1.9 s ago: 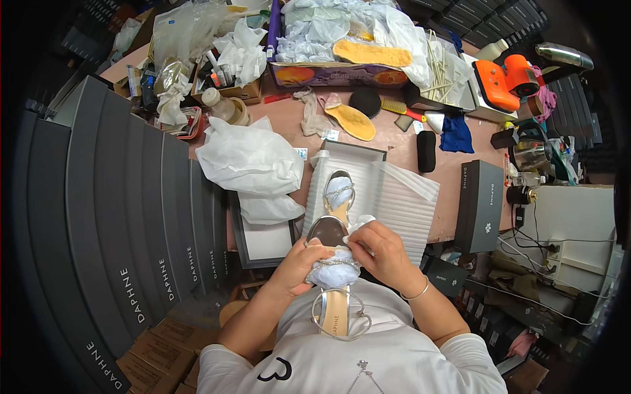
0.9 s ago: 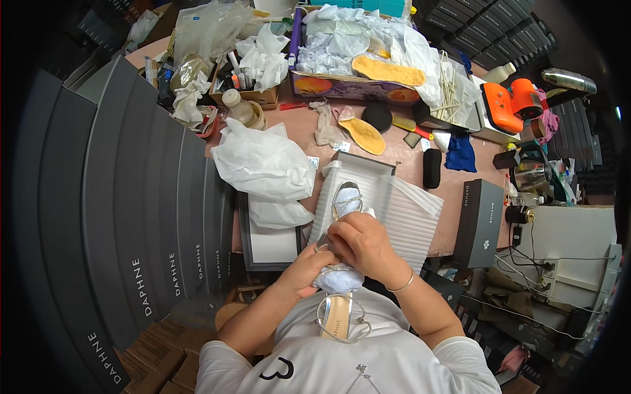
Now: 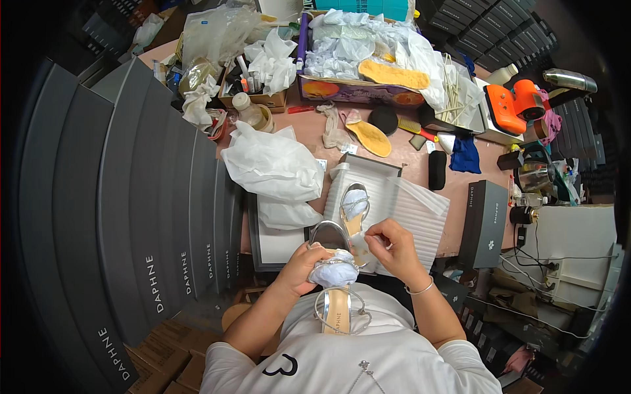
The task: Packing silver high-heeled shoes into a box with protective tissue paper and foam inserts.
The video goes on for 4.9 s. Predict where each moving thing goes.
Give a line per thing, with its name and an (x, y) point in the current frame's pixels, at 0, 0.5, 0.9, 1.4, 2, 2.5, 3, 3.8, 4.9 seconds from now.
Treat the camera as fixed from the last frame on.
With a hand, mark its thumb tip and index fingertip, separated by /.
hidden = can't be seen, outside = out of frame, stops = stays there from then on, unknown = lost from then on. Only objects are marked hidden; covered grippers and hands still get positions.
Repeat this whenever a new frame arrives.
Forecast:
silver high-heeled sandal: (334, 276) (338, 276) (345, 262) (356, 246) (346, 251) (355, 269) (357, 262) (346, 257) (409, 245)
black oblong sponge pad: (437, 169) (437, 169) (437, 169) (440, 176) (380, 138) (364, 228) (396, 162) (387, 155) (387, 155)
left hand: (330, 253)/(343, 246) (335, 252)/(339, 252) (339, 231)/(350, 231) (354, 226)/(360, 224) (341, 234)/(356, 231) (357, 249)/(365, 241) (359, 239)/(375, 242) (319, 230)/(354, 223) (274, 173)/(272, 162)
right hand: (369, 239)/(371, 235) (343, 207)/(345, 202) (445, 141)/(456, 135) (439, 187)/(445, 177) (386, 150)/(383, 133) (376, 246)/(372, 232) (399, 189)/(404, 172) (353, 262)/(362, 230) (438, 260)/(416, 228)

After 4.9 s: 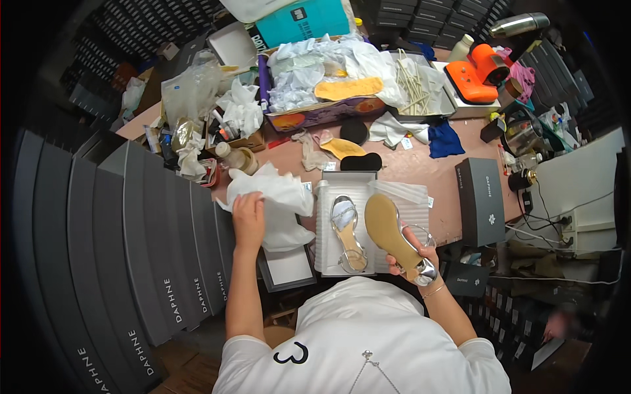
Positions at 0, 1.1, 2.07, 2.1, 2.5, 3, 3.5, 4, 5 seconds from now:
silver high-heeled sandal: (396, 239) (389, 248) hidden hidden hidden (401, 212) stops
silver high-heeled sandal: (347, 232) (347, 232) (347, 232) (347, 232) (347, 232) (347, 232) (351, 218) (343, 244) hidden
white tissue shoe bag: (272, 194) (317, 192) (357, 213) (351, 214) (441, 217) (412, 201) stops
white tissue shoe bag: (286, 234) (286, 234) (286, 234) (286, 234) (286, 234) (281, 205) (285, 188) (302, 232) (348, 234)
left hand: (263, 200)/(260, 192) (320, 200)/(318, 196) (358, 262)/(362, 242) (367, 264)/(373, 244) (394, 280)/(402, 246) (274, 208)/(258, 195) (266, 184)/(269, 197) (295, 264)/(288, 264) (345, 293)/(363, 280)
right hand: (425, 247)/(399, 222) (418, 255)/(398, 244) (371, 200)/(366, 193) (377, 194)/(372, 188) (406, 204)/(412, 199) (364, 255)/(369, 228) (354, 259)/(354, 226) (355, 250)/(342, 233) (329, 238)/(326, 221)

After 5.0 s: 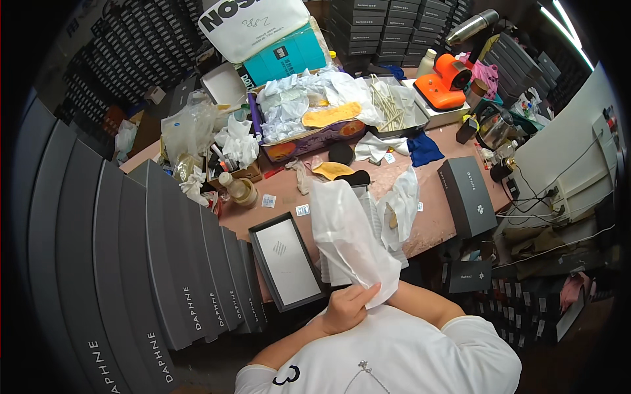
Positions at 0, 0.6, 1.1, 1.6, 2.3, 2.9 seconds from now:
white tissue shoe bag: (399, 205) (399, 205) (399, 205) (399, 205) (413, 201) (376, 202)
white tissue shoe bag: (350, 239) (267, 227) (339, 237) (367, 230) (344, 224) hidden
white ribbed foam sheet: (370, 212) (370, 212) (370, 212) (345, 227) (384, 242) (419, 236)
left hand: (356, 295)/(371, 277) (284, 248)/(278, 238) (325, 275)/(323, 271) (348, 271)/(343, 266) (369, 260)/(362, 244) (356, 220)/(371, 214)
right hand: (334, 244)/(328, 230) (342, 272)/(334, 259) (346, 256)/(349, 242) (366, 257)/(369, 244) (418, 210)/(418, 203) (372, 258)/(363, 253)

